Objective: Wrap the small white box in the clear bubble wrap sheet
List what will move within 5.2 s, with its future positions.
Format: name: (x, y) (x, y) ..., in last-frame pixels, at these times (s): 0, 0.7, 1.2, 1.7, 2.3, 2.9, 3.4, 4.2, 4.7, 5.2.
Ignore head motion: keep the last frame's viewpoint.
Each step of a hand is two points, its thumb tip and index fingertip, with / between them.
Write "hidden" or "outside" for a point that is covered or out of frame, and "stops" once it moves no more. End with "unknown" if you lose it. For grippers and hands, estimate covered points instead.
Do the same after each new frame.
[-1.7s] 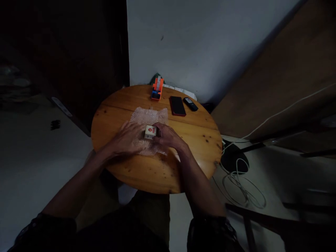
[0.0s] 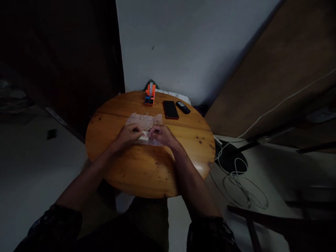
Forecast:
clear bubble wrap sheet: (144, 130) (146, 131) (147, 130) (144, 130) (143, 130) (147, 129) (150, 129) (151, 131) (151, 131) (146, 127)
left hand: (142, 133)/(141, 134) (143, 133)/(143, 133) (144, 133)/(144, 133) (133, 133)/(137, 126) (128, 137)/(122, 129) (138, 133)/(137, 132) (141, 140)/(145, 138) (144, 140)/(148, 134) (145, 140)/(150, 136) (146, 139)/(150, 136)
right hand: (149, 135)/(150, 136) (150, 133)/(148, 129) (145, 138)/(142, 138) (146, 140)/(141, 136) (144, 141)/(140, 136) (144, 140)/(140, 136) (150, 138)/(144, 133) (157, 133)/(164, 124) (158, 136)/(161, 126) unknown

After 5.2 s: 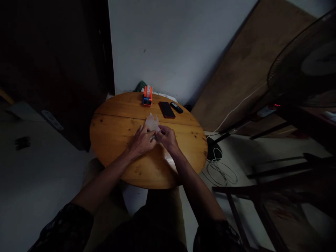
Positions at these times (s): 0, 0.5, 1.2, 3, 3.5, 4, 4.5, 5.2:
clear bubble wrap sheet: (152, 127) (153, 127) (154, 130) (154, 128) (152, 137) (152, 140) (152, 135) (151, 137)
left hand: (153, 139)/(156, 135) (151, 139)/(152, 123) (152, 137)/(153, 124) (151, 137)/(153, 131) (154, 139)/(152, 130) (148, 143)/(153, 134) (151, 138)/(151, 126) (152, 135)/(146, 124)

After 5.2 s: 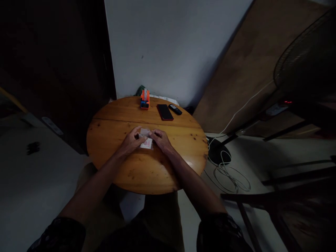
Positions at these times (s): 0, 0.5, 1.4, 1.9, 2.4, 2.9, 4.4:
right hand: (148, 133)/(149, 137) (146, 136)/(147, 137) (145, 133)/(142, 135) (145, 135)/(142, 135) (146, 138)/(142, 140) (147, 143)/(143, 141) (145, 146)/(145, 130)

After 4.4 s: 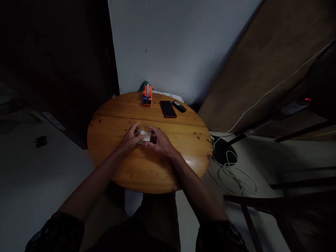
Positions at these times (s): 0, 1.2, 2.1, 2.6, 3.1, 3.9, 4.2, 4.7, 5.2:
right hand: (145, 143)/(146, 127) (154, 134)/(151, 132) (148, 141)/(142, 139) (150, 135)/(148, 133) (147, 139)/(144, 135) (148, 135)/(146, 135) (145, 140)/(143, 140) (153, 129)/(152, 131) (157, 128)/(160, 123)

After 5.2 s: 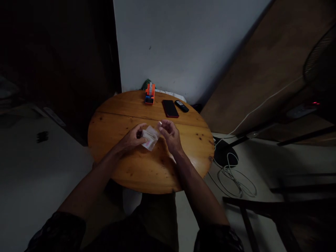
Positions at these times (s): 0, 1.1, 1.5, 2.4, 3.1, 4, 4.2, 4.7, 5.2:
clear bubble wrap sheet: (150, 138) (154, 135) (153, 135) (149, 128) (149, 130) (147, 130) (146, 130) (146, 128) (149, 130)
left hand: (147, 140)/(147, 125) (150, 146)/(151, 125) (148, 146)/(151, 137) (145, 139)/(147, 131) (149, 137)/(144, 137) (132, 128)/(131, 125) (129, 128)/(130, 123) (126, 127)/(128, 121) (139, 129)/(141, 127)
right hand: (159, 127)/(162, 123) (162, 125)/(165, 121) (160, 127)/(164, 120) (158, 127)/(157, 128) (161, 129)/(159, 131) (159, 128)/(157, 131) (161, 128)/(160, 134) (161, 128)/(161, 135) unknown

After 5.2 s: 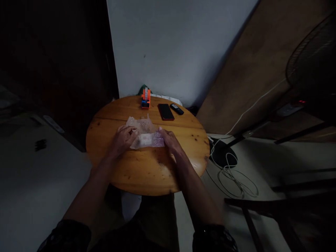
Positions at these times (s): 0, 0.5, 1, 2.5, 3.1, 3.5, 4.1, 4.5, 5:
small white box: (146, 140) (146, 140) (146, 140) (146, 140) (146, 140) (146, 140) (146, 140) (146, 140) (177, 140)
clear bubble wrap sheet: (145, 133) (142, 140) (142, 139) (142, 142) stops
left hand: (136, 133)/(137, 131) (143, 163)/(146, 168) (143, 160)/(145, 162) (151, 160)/(155, 160) (151, 160)/(154, 160) (151, 160)/(153, 161) (151, 160)/(153, 162) (152, 163)/(154, 162) (145, 151)/(148, 137)

